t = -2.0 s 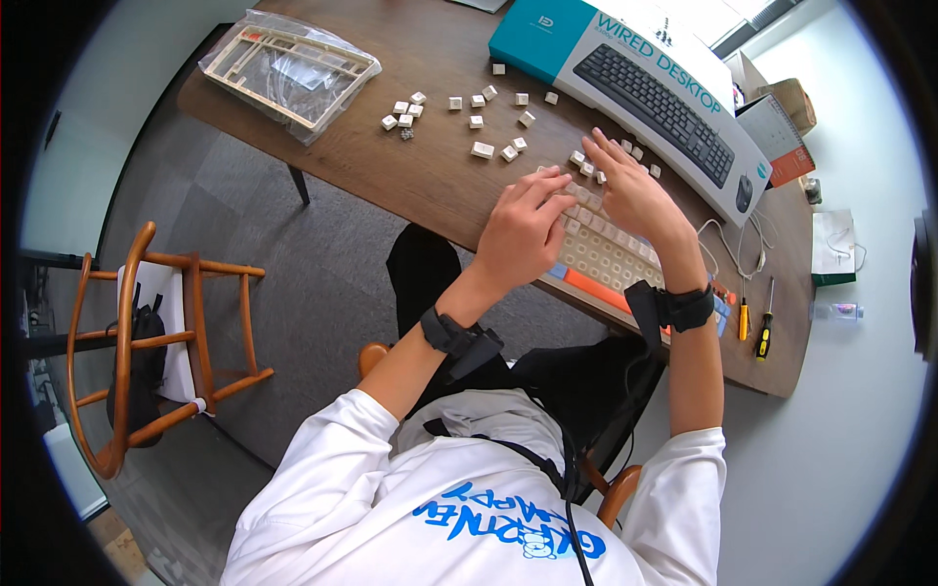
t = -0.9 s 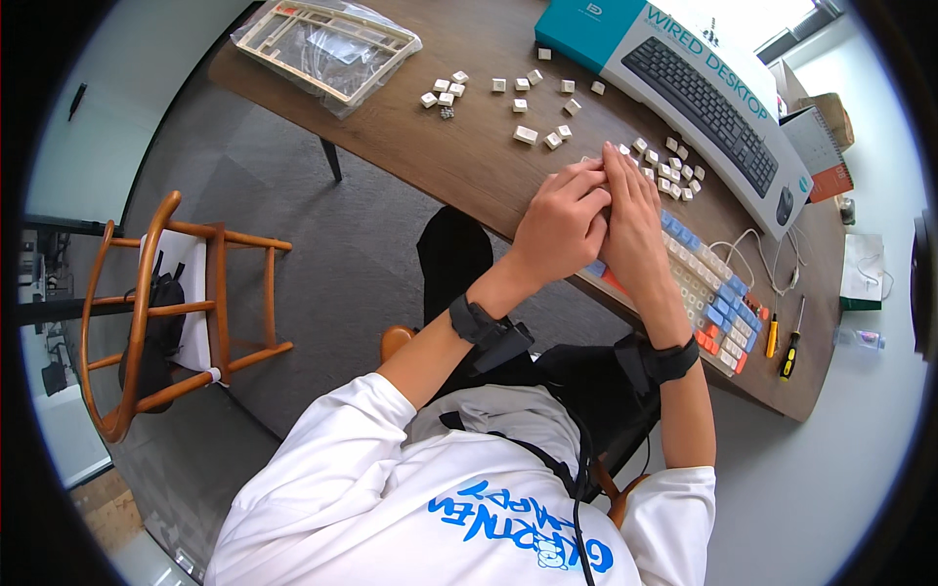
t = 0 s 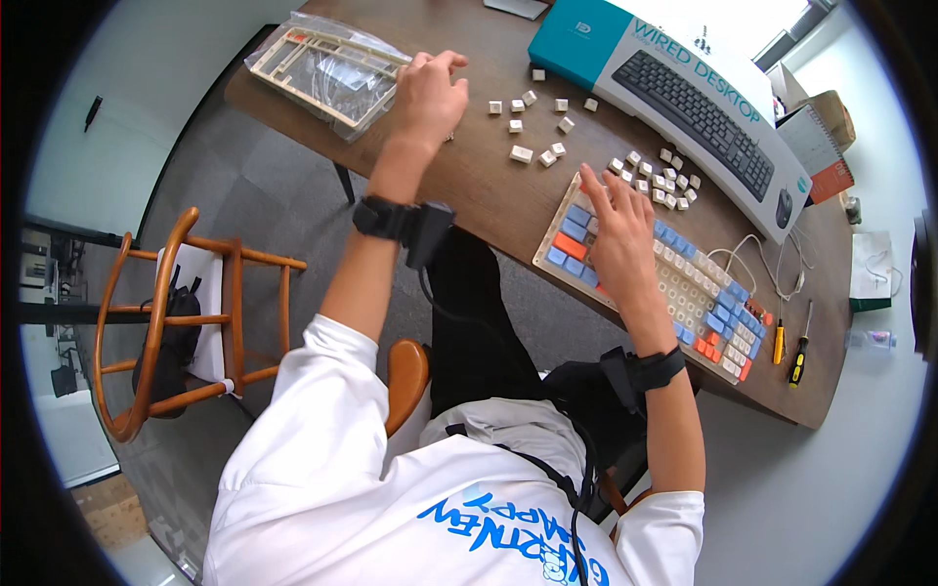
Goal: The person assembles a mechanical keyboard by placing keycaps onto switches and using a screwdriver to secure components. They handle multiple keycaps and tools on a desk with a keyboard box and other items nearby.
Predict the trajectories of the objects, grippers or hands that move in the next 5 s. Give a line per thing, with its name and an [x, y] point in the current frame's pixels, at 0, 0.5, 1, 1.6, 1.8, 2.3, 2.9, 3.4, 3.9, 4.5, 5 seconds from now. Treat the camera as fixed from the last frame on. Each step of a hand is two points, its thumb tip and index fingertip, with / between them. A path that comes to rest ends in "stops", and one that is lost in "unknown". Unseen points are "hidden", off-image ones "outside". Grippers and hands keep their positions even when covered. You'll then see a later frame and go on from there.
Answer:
white keycap: hidden hidden [595, 181] [644, 240] [629, 234] [617, 235] [618, 236] hidden hidden [620, 238] [621, 241]
left hand: [462, 77]/[461, 60] [454, 99]/[448, 86] [588, 173]/[590, 167] [588, 193]/[593, 185] [568, 193]/[580, 187] [561, 209]/[572, 205] [559, 211]/[572, 210] [555, 211]/[574, 210] [562, 212]/[575, 212] [559, 212]/[575, 212] [571, 228]/[578, 231]
right hand: [609, 218]/[585, 169] [600, 219]/[582, 170] [603, 216]/[605, 162] [635, 240]/[641, 227] [622, 237]/[628, 226] [613, 239]/[620, 233] [615, 249]/[618, 237] [606, 264]/[607, 257] [604, 260]/[601, 252] [623, 263]/[619, 233] [637, 144]/[621, 128]

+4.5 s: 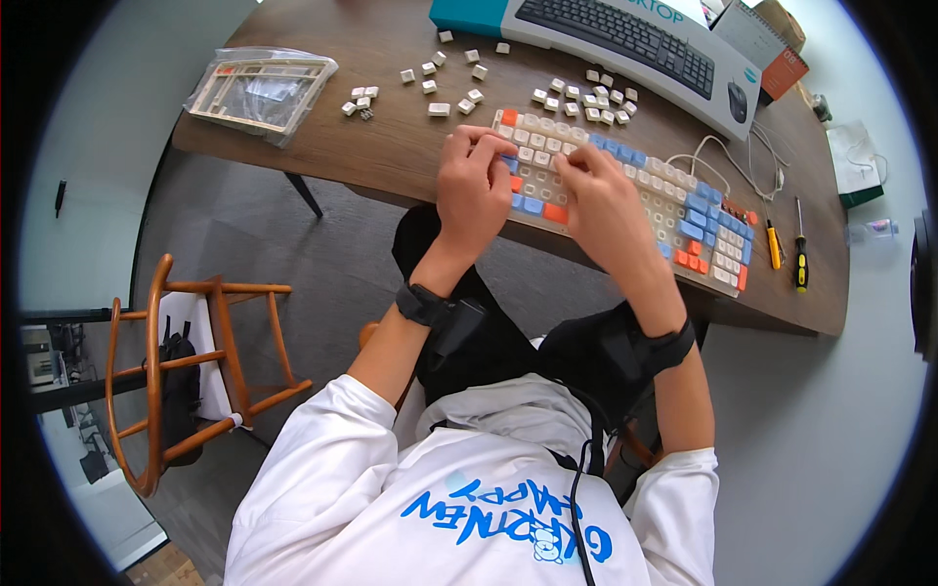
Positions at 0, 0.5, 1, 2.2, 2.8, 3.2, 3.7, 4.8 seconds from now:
white keycap: [503, 48] [503, 48] [509, 56] [571, 168] [573, 168] stops
left hand: [492, 156]/[507, 152] [507, 167]/[514, 168] [512, 175]/[517, 178] [508, 171]/[513, 175] [509, 170]/[513, 174] [509, 171]/[516, 175] [510, 171]/[515, 175] [519, 171]/[521, 172]
right hand: [572, 189]/[559, 161] [556, 70]/[537, 61] [512, 58]/[507, 54] [577, 177]/[571, 164] [575, 180]/[574, 167] [580, 182]/[577, 169] [584, 197]/[580, 170] [585, 198]/[586, 175]

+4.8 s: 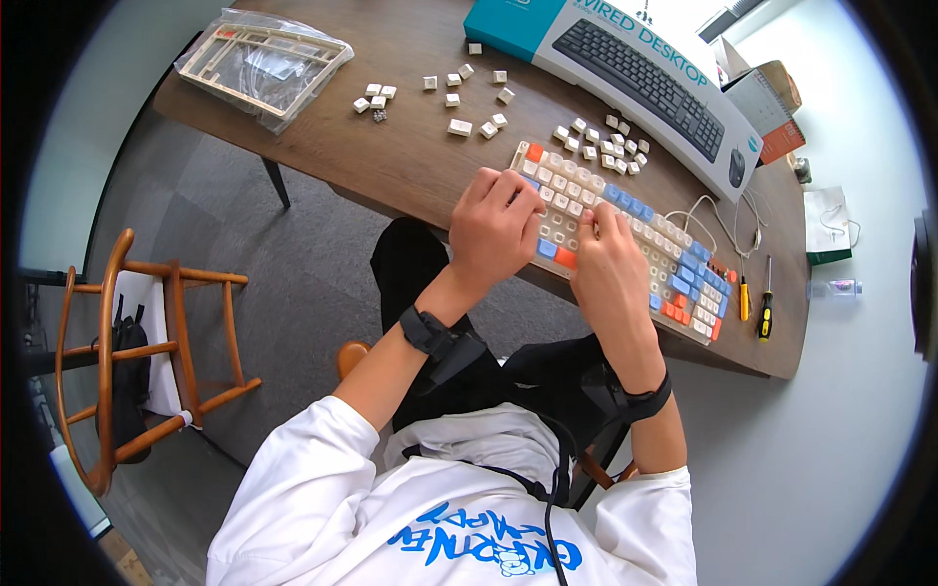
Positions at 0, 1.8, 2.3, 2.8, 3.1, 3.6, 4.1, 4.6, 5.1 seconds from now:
right hand: [587, 242]/[591, 220] [578, 249]/[585, 223] [591, 234]/[593, 222] [581, 218]/[599, 233] [582, 225]/[592, 231] [579, 242]/[581, 233] [578, 237]/[581, 235] [595, 206]/[593, 198] [577, 130]/[573, 115]

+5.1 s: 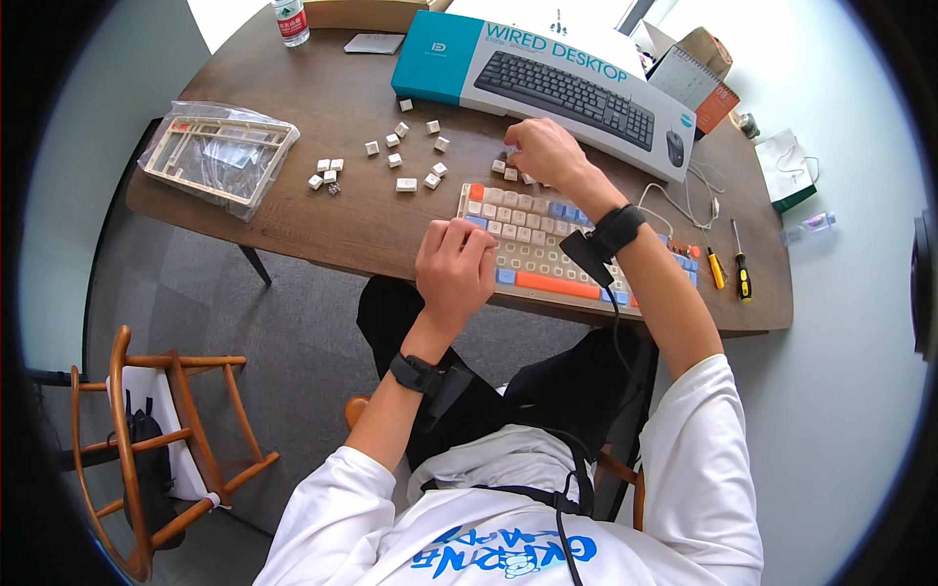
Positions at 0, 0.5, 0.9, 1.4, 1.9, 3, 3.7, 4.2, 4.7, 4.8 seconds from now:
white keycap: [511, 149] [538, 166] [552, 237] stops
right hand: [516, 156]/[510, 143] [538, 169]/[532, 155] [555, 239]/[550, 229] [555, 244]/[554, 234] [555, 249]/[554, 236] [562, 245]/[565, 234] [553, 246]/[551, 239] [551, 259]/[546, 241] stops

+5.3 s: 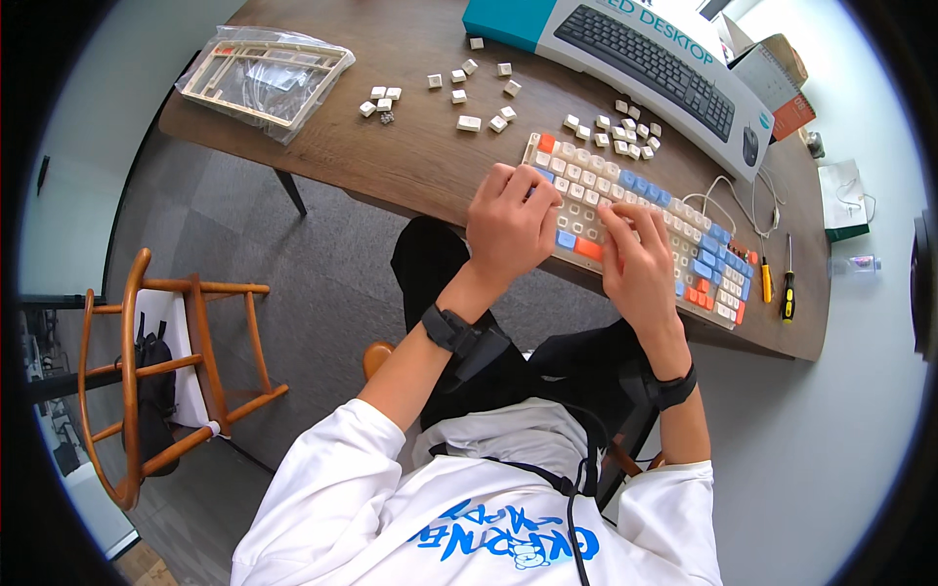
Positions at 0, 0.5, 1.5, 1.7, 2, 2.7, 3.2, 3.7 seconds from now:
right hand: [611, 233]/[604, 207] [613, 223]/[607, 209] [612, 213]/[621, 215] [613, 217]/[625, 220] [613, 229]/[618, 227] [601, 239]/[601, 236] [605, 247]/[604, 237] [599, 249]/[602, 235]

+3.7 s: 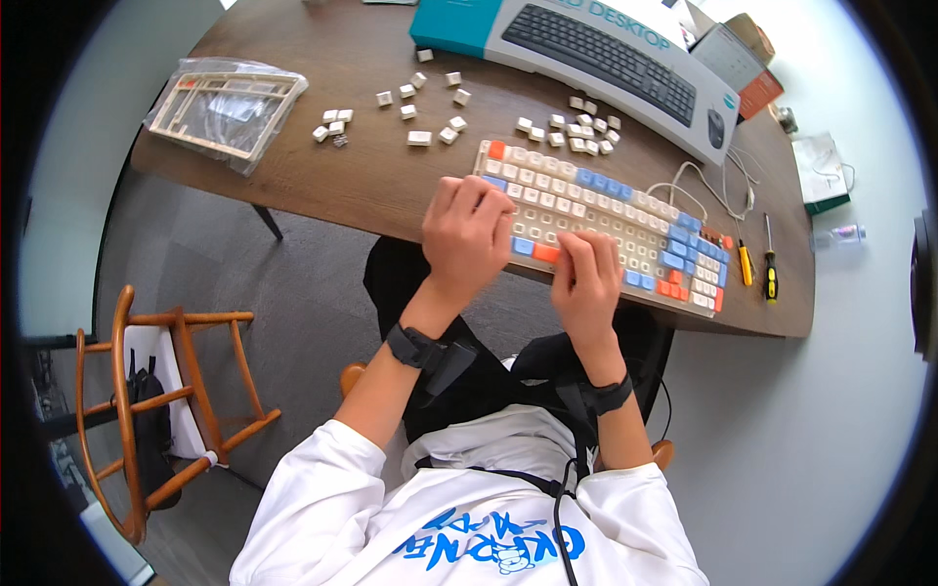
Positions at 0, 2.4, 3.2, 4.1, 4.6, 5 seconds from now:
white keycap: [591, 146] [591, 146] [589, 146] [589, 147] [612, 141] [599, 213]
right hand: [563, 250]/[563, 237] [561, 245]/[562, 239] [593, 149]/[596, 143] [592, 153]/[592, 145] [601, 145]/[605, 138] [592, 220]/[598, 210]

